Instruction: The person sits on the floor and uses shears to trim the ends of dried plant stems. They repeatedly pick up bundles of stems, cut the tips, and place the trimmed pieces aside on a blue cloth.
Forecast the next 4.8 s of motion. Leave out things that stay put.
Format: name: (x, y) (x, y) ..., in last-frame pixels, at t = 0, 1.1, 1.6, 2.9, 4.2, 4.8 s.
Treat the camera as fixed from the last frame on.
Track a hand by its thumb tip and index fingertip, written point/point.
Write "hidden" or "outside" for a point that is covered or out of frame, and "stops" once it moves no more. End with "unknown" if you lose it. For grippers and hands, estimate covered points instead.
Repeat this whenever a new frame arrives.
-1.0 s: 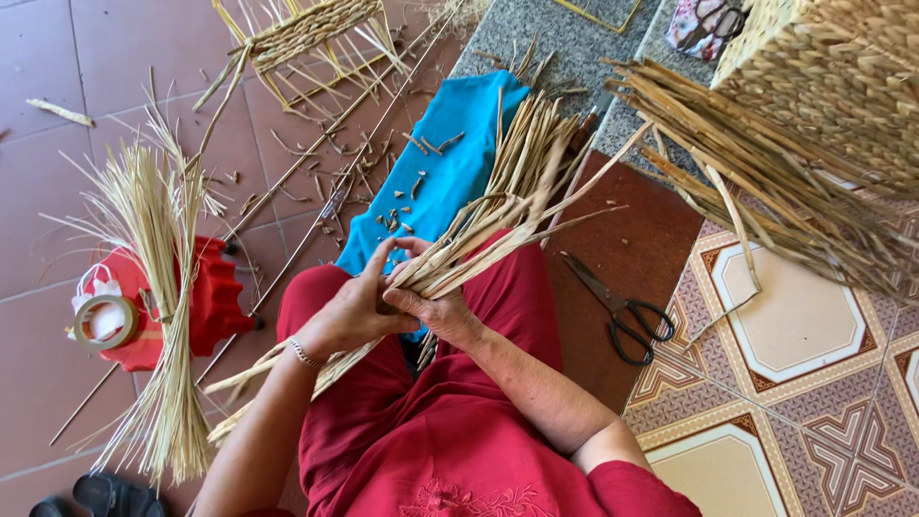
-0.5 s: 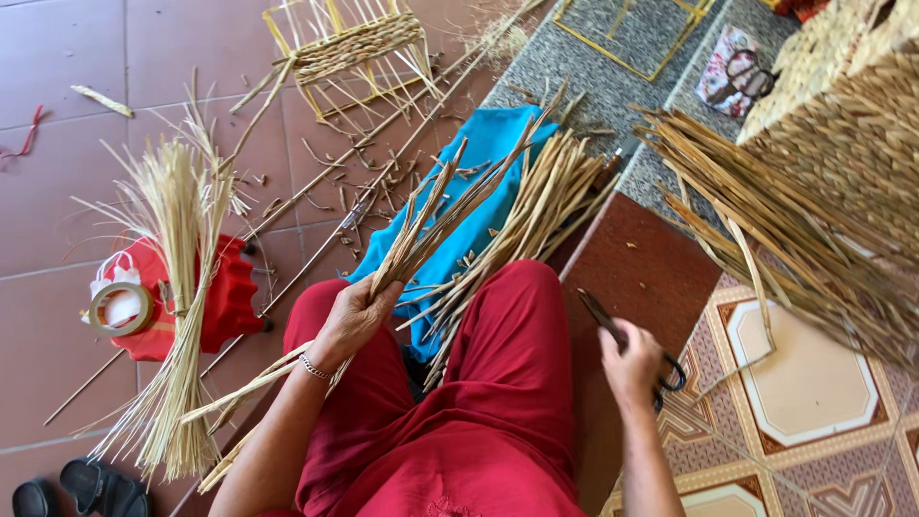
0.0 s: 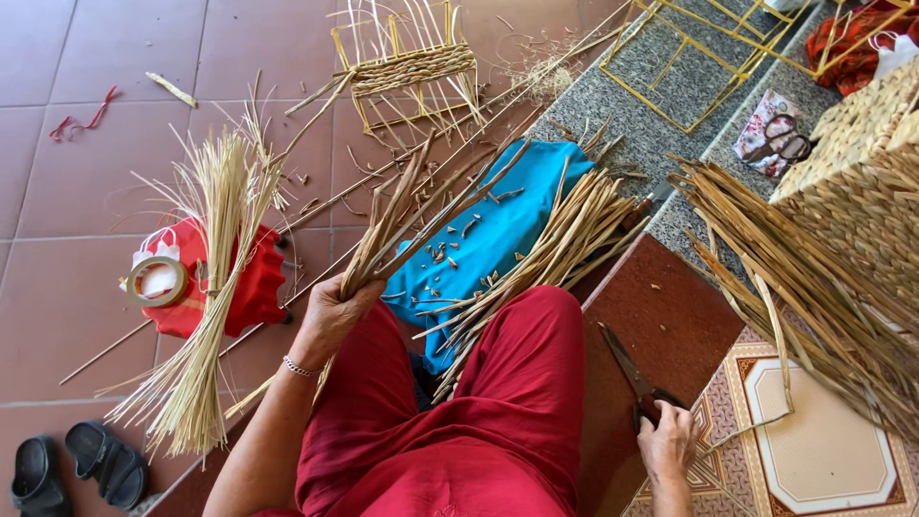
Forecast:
black-handled shears: (642, 391) (491, 288) (485, 283) (472, 297) (457, 319) (476, 299)
small bundle of dried stems: (353, 281) (335, 291) (333, 293) (343, 301) (351, 309) (358, 312)
left hand: (379, 287)/(380, 287) (364, 294)/(364, 290) (357, 297)/(358, 298) (362, 295)/(369, 288) (369, 301)/(369, 285) (383, 310)/(377, 283)
right hand: (642, 415)/(659, 398) (496, 296)/(492, 263) (500, 291)/(476, 273) (493, 296)/(459, 280) (488, 324)/(452, 294) (481, 305)/(478, 278)

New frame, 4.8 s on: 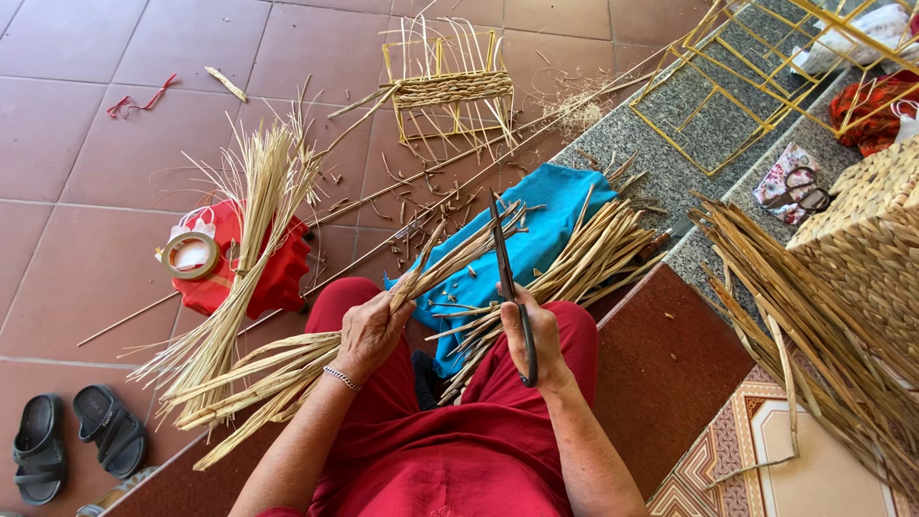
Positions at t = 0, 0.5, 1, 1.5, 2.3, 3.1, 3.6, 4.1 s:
black-handled shears: (510, 292) (598, 308) (682, 409) (668, 437) (651, 443) (647, 437) (643, 431) (642, 428)
small bundle of dried stems: (388, 302) (357, 238) (529, 124) (606, 174) hidden hidden hidden hidden
left hand: (412, 302)/(409, 276) (370, 237)/(356, 237) (515, 136)/(525, 120) (618, 182)/(633, 172) (507, 306)/(533, 309) (552, 313)/(547, 257) (546, 321)/(564, 287) (529, 320)/(536, 269)
right hand: (507, 306)/(504, 283) (607, 312)/(583, 305) (672, 396)/(676, 408) (649, 438)/(680, 442) (635, 448)/(666, 444) (629, 444)/(665, 439) (622, 441)/(659, 435) (623, 436)/(660, 430)

